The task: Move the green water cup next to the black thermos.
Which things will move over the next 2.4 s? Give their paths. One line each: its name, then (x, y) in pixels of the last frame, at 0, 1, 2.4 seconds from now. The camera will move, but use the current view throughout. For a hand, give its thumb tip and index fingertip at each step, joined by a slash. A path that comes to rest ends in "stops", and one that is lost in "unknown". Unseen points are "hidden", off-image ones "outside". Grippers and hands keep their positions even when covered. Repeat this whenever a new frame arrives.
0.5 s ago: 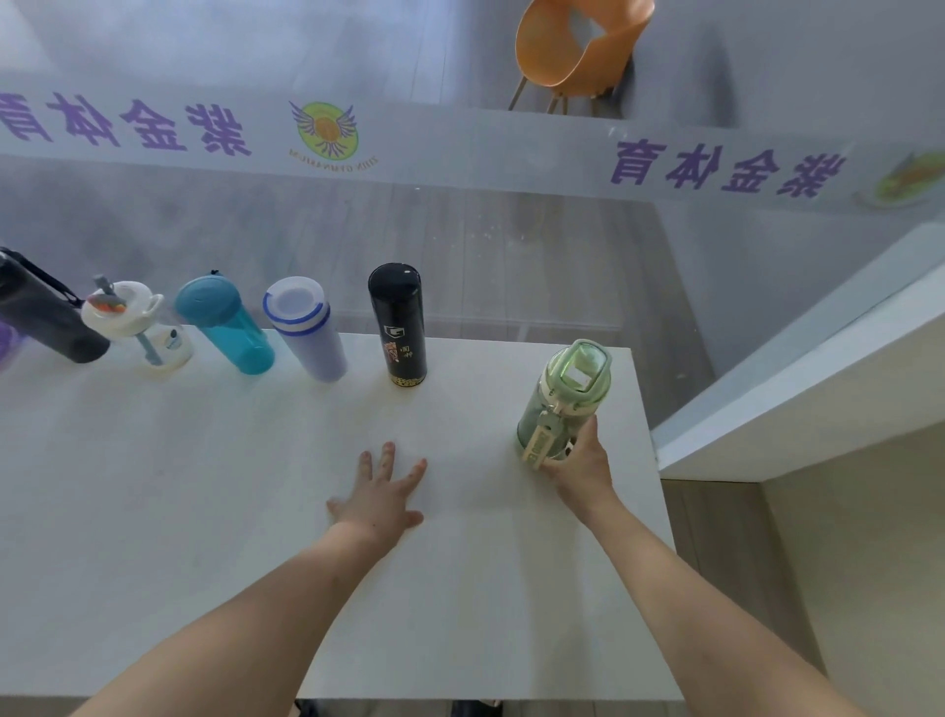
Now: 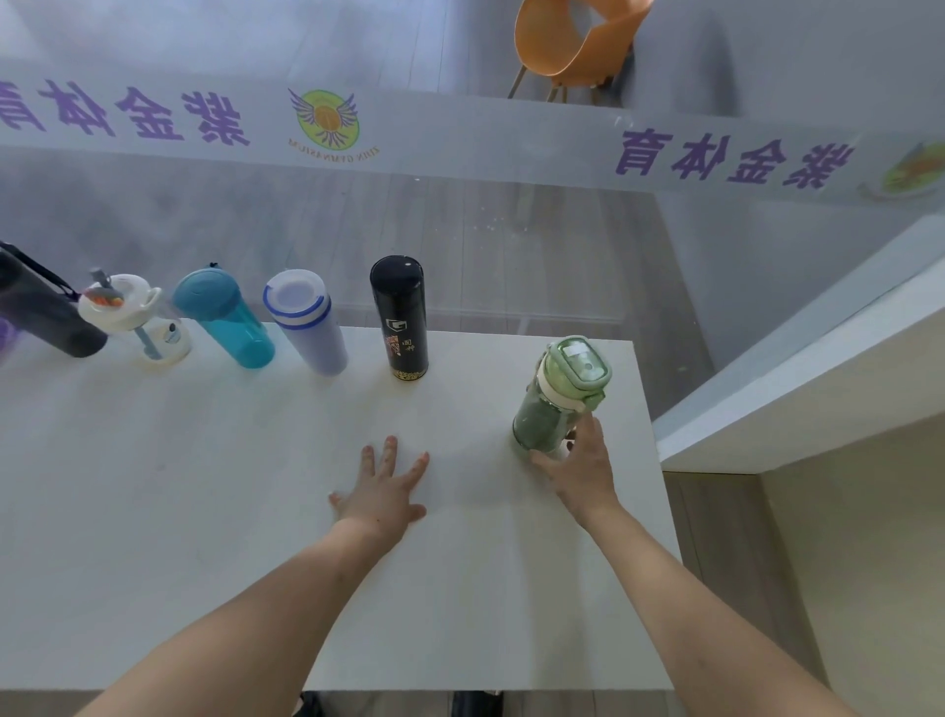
green water bottle: (561, 395) (519, 331) (507, 316)
right hand: (529, 452)/(559, 420) (488, 386)/(521, 358) (477, 372)/(512, 347)

